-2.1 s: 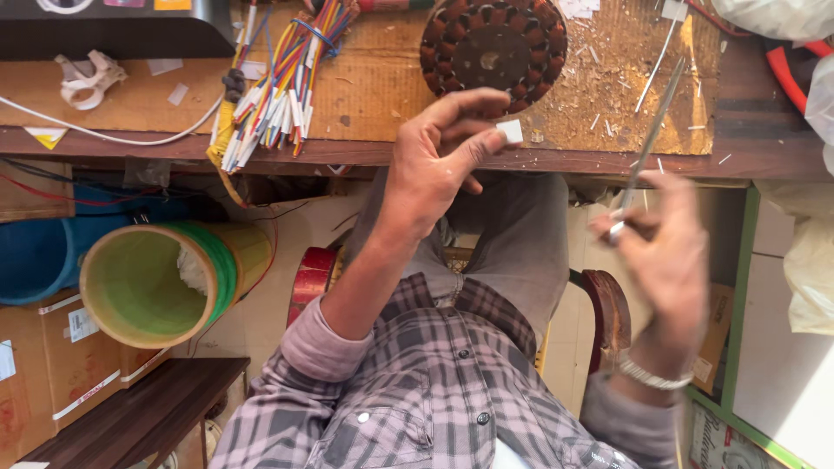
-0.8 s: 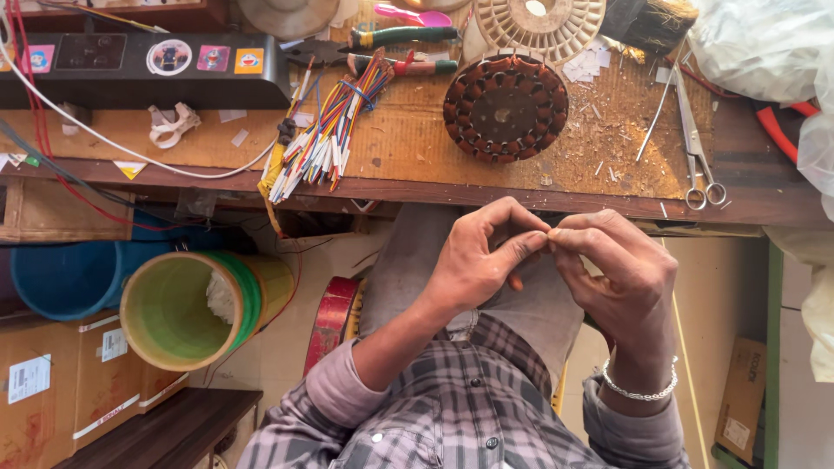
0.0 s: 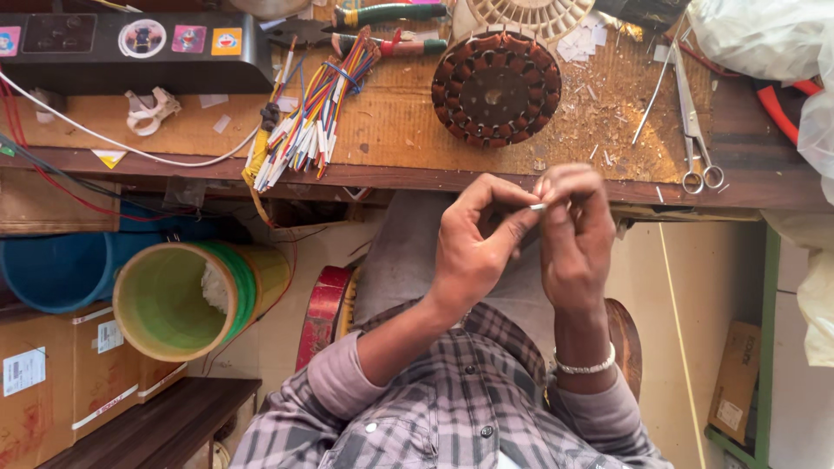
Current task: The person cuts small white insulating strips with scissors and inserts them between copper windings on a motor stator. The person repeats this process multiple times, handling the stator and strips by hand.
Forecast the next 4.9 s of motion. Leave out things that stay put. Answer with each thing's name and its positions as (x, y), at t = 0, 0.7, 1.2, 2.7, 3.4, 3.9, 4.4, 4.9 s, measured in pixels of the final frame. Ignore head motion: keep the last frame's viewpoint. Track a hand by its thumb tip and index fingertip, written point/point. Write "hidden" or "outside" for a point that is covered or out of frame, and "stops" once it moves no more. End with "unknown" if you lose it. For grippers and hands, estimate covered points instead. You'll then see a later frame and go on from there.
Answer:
dark copper-wound stator: (495, 90) (495, 90) (495, 90) (495, 90) (495, 90) (495, 90) (481, 76) (490, 93)
small white insulating strip: (537, 206) (545, 222) (550, 234) (607, 244) (691, 250) (670, 222) (671, 190) (777, 121)
left hand: (540, 217)/(536, 201) (585, 221)/(583, 199) (545, 245)/(536, 230) (408, 99)/(386, 82) (409, 50)/outside (414, 65)/outside (485, 67)/(452, 26) (502, 82)/(468, 32)
right hand: (551, 207)/(551, 209) (586, 207)/(604, 167) (549, 227)/(557, 218) (610, 246)/(631, 232) (701, 259)/(703, 257) (680, 223)/(689, 223) (686, 202)/(704, 181) (779, 119)/(766, 133)

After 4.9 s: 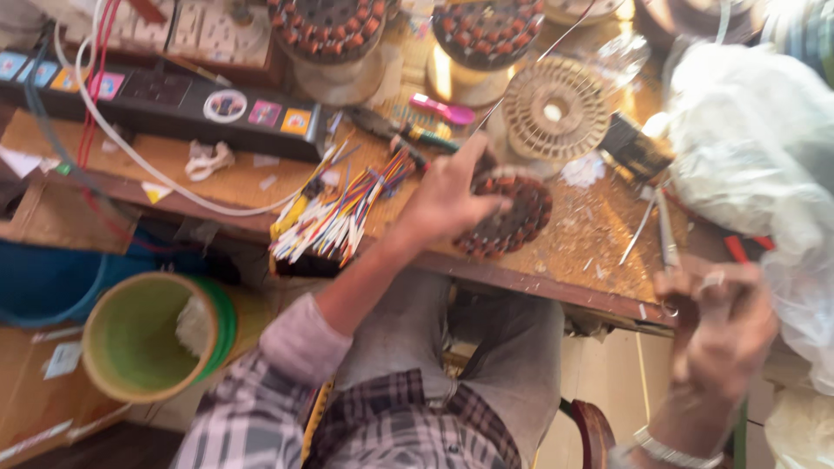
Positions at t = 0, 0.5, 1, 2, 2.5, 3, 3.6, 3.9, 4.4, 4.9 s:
dark copper-wound stator: (503, 214) (494, 208) (484, 199) (468, 253) (475, 251) (509, 220) (523, 212) (526, 224) stops
small white insulating strip: (713, 279) hidden hidden hidden hidden (597, 181) (575, 287) (531, 321) (521, 315) (518, 318)
ribbed beige plastic spool: (554, 112) (554, 112) (554, 112) (540, 163) (502, 145) (523, 151) stops
copper-wound stator with lead wires: (486, 26) (484, 6) (521, 31) (523, 60) stops
left hand: (508, 202)/(488, 160) (493, 221)/(477, 181) (486, 213)/(473, 174) (461, 272)/(458, 232) (466, 270)/(466, 229) (503, 235)/(500, 196) (514, 226)/(513, 170) (495, 294)/(493, 251) (508, 327)/(516, 291) (514, 318)/(509, 314)
right hand: (714, 278)/(705, 286) outside (580, 18)/(569, 22) (604, 181)/(605, 183) (558, 152)/(563, 151) (600, 177)/(602, 183) (578, 292)/(587, 288) (536, 320)/(540, 319) (531, 318)/(530, 317) (521, 317)/(516, 321)

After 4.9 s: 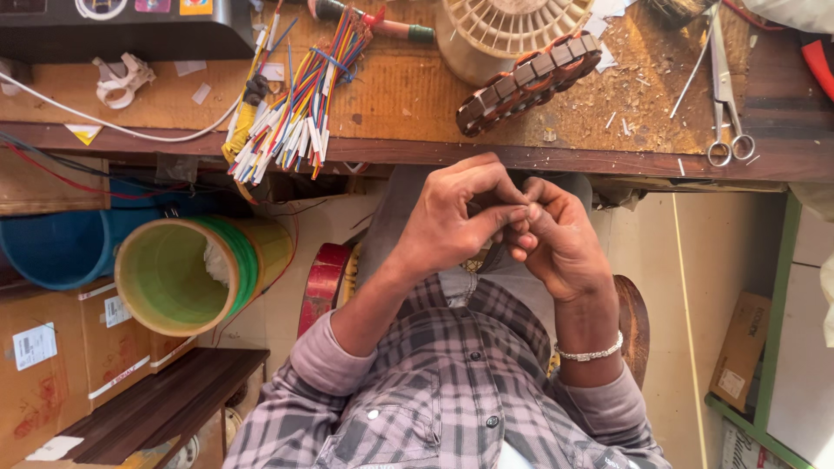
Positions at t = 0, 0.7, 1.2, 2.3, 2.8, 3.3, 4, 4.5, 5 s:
dark copper-wound stator: (529, 85) (532, 87) (515, 67) (514, 76) (515, 78) (528, 81) (532, 72) (544, 69) (547, 66)
small white insulating strip: (532, 206) (629, 158) (535, 103) (545, 85) (541, 73) (547, 86) (554, 76) (549, 76) (545, 76)
left hand: (525, 208)/(519, 204) (515, 104)/(525, 54) (508, 92)/(527, 17) (524, 95)/(545, 38) (530, 101)/(552, 15) (521, 102)/(522, 60) (541, 88)/(535, 51) (548, 88)/(533, 55) (548, 84)/(523, 68)
right hand: (536, 203)/(532, 208) (633, 160)/(640, 157) (539, 103)/(548, 102) (555, 75)/(564, 75) (561, 84)/(559, 59) (568, 94)/(574, 86) (573, 80)/(576, 78) (579, 91)/(561, 78) (574, 95)/(556, 82)

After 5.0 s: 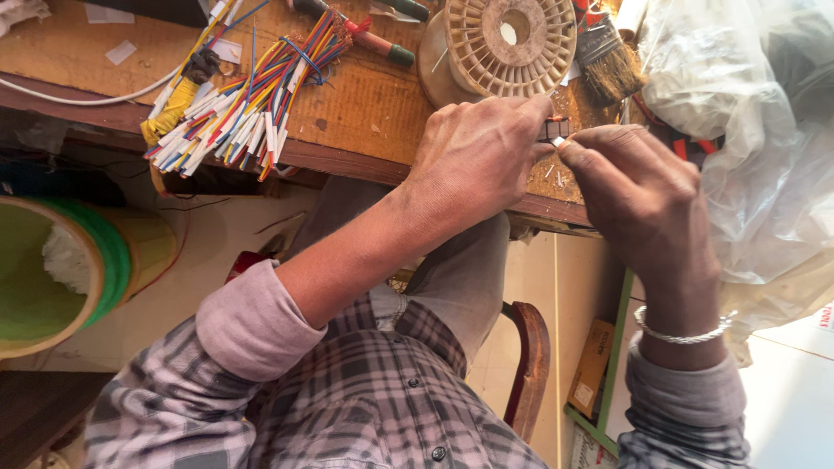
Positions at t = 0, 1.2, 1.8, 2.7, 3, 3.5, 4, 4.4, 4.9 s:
dark copper-wound stator: (545, 129) (539, 130) (539, 126) (509, 160) (507, 172) (518, 185) (517, 183) (520, 178) (526, 166)
small white insulating strip: (558, 142) (551, 143) (543, 138) (516, 173) (513, 188) (515, 200) (519, 200) hidden hidden
left hand: (547, 146)/(527, 126) (527, 150)/(521, 128) (512, 143)/(511, 120) (509, 188)/(506, 133) (511, 191)/(502, 142) (515, 209)/(511, 154) (523, 202)/(511, 155) (521, 193)/(509, 156) (512, 189)/(523, 141)
right hand: (577, 163)/(570, 150) (560, 152)/(565, 145) (550, 147)/(550, 146) (506, 181)/(540, 136) (503, 198)/(528, 151) (505, 206)/(535, 158) (512, 201)/(537, 164) (524, 190)/(541, 156) (517, 188)/(560, 131)

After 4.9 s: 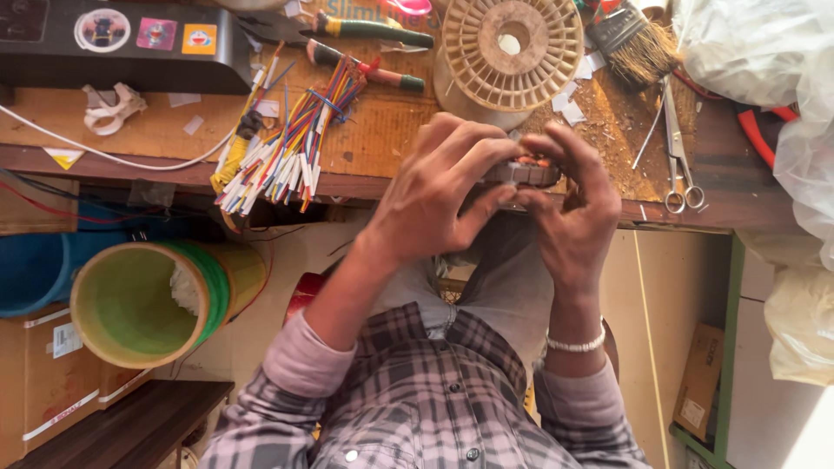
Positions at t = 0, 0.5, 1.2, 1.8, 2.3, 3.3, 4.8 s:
dark copper-wound stator: (519, 171) (502, 135) (510, 137) (505, 140) (506, 145) (497, 132) (508, 120)
left hand: (506, 194)/(506, 149) (483, 140)/(476, 99) (493, 147)/(491, 101) (488, 145)/(495, 101) (512, 159)/(527, 104) (506, 146)/(513, 95) (497, 131)/(492, 106)
right hand: (513, 193)/(555, 131) (493, 178)/(546, 131) (517, 168)/(548, 138) (525, 176)/(538, 144) (530, 162)/(543, 151) (535, 145)/(538, 138) (590, 107)/(595, 92)

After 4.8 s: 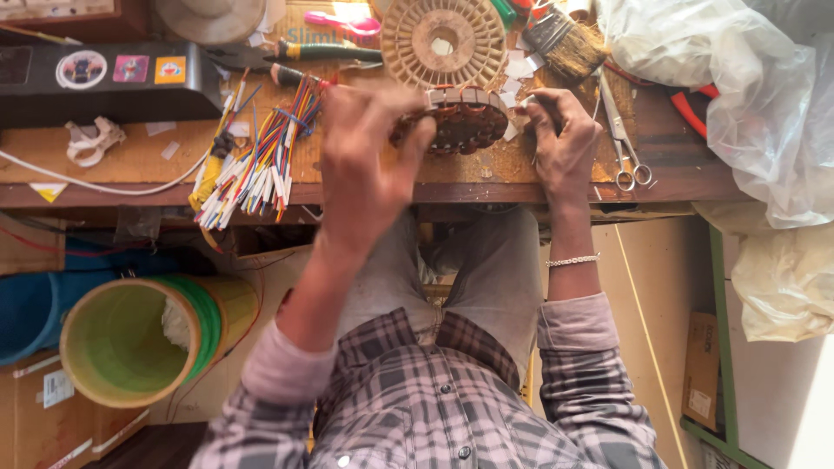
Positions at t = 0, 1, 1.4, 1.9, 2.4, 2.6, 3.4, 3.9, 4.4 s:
steel scissors: (618, 130) (629, 146) (617, 199) (510, 292) (482, 306) (478, 305) (475, 308) (482, 298) (469, 302)
small white insulating strip: (525, 103) (450, 281) (475, 283) (492, 236) (468, 239) (460, 240) (452, 231) (448, 240) (453, 242)
left hand: (435, 127)/(425, 104) (442, 281)/(449, 266) (465, 283)/(474, 278) (483, 232)/(488, 221) (464, 234)/(464, 227) (457, 232)/(458, 229) (440, 224)/(445, 219) (440, 235)/(444, 228) (449, 237)/(449, 231)
right hand: (532, 103)/(535, 89) (631, 185)/(647, 165) (605, 233)/(631, 191) (497, 353)/(489, 323) (477, 367)/(464, 337) (476, 364)/(463, 335) (472, 363)/(466, 346) (470, 357)/(457, 313) (462, 363)/(449, 322)

